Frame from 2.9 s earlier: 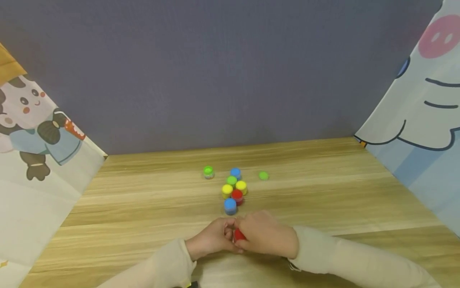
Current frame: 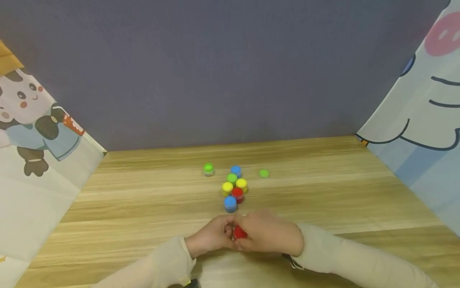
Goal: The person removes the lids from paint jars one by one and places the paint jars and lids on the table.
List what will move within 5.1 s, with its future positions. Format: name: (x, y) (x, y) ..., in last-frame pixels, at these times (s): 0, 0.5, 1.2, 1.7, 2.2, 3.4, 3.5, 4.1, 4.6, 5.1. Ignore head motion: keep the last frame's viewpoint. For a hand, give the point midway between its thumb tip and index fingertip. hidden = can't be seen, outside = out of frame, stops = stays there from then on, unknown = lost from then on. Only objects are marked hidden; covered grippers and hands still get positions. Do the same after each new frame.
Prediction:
red paint jar: (237, 236) (237, 236) (237, 236) (237, 235) (238, 237) (210, 208) (208, 205) (191, 186) (187, 176) (192, 172)
red jar lid: (240, 233) (238, 232) (240, 233) (241, 231) (248, 224) (273, 182) (273, 178) (275, 173) stops
left hand: (246, 241) (244, 245) (244, 244) (245, 243) (244, 244) (215, 212) (212, 209) (195, 189) (190, 180) (195, 175)
right hand: (238, 236) (241, 238) (241, 238) (243, 236) (252, 232) (276, 186) (277, 183) (280, 177) stops

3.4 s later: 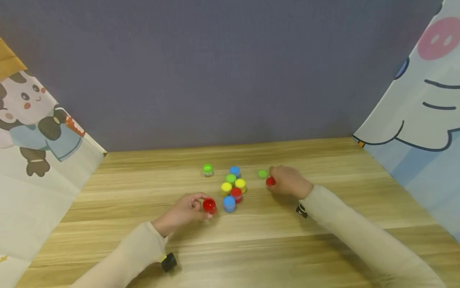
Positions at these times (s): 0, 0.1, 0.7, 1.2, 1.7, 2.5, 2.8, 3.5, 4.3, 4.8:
red paint jar: (209, 207) (207, 204) (191, 186) (187, 177) (192, 172) (195, 171) stops
red jar lid: (271, 182) (271, 178) (273, 173) stops
yellow paint jar: (241, 189) (241, 189) (241, 189) (241, 189) (241, 189) (241, 189) (241, 189) (242, 188) (247, 189) (248, 200)
yellow jar lid: (240, 183) (240, 183) (240, 183) (240, 183) (240, 183) (240, 183) (240, 183) (241, 183) (247, 183) (248, 194)
left hand: (214, 212) (212, 208) (195, 189) (190, 180) (194, 175) (198, 174) (199, 174) (198, 175) (193, 188) (213, 205)
right hand: (274, 186) (275, 184) (278, 177) (276, 176) (276, 177) (248, 187) (245, 188) (242, 188) (248, 187) (249, 200)

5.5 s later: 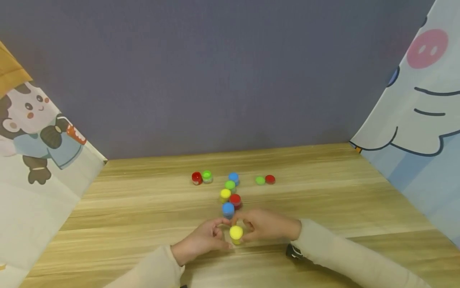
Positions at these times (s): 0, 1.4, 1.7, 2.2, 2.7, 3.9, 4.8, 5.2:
yellow paint jar: (236, 238) (237, 244) (236, 245) (237, 245) (237, 247) hidden (237, 247) (239, 249)
yellow jar lid: (236, 232) (236, 239) (236, 240) stops
left hand: (234, 239) (241, 248) (242, 248) (244, 250) (243, 253) stops
right hand: (237, 237) (238, 248) (236, 249) (233, 249) (236, 250) (241, 249) (238, 249) (236, 241)

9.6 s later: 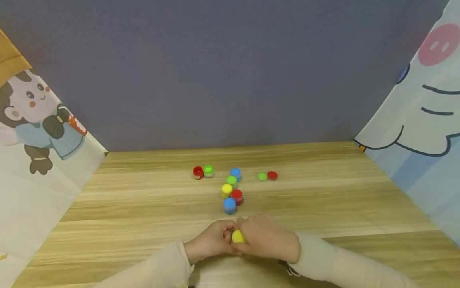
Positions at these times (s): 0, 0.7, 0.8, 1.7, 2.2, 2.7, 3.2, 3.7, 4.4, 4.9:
yellow jar lid: (238, 237) (238, 235) (238, 235) (238, 236) (238, 235) (238, 235) (238, 235) (238, 236) (238, 231) (243, 223)
right hand: (240, 243) (239, 241) (238, 239) (242, 243) (240, 242) (237, 240) (240, 244) (242, 243) (244, 240) (245, 228)

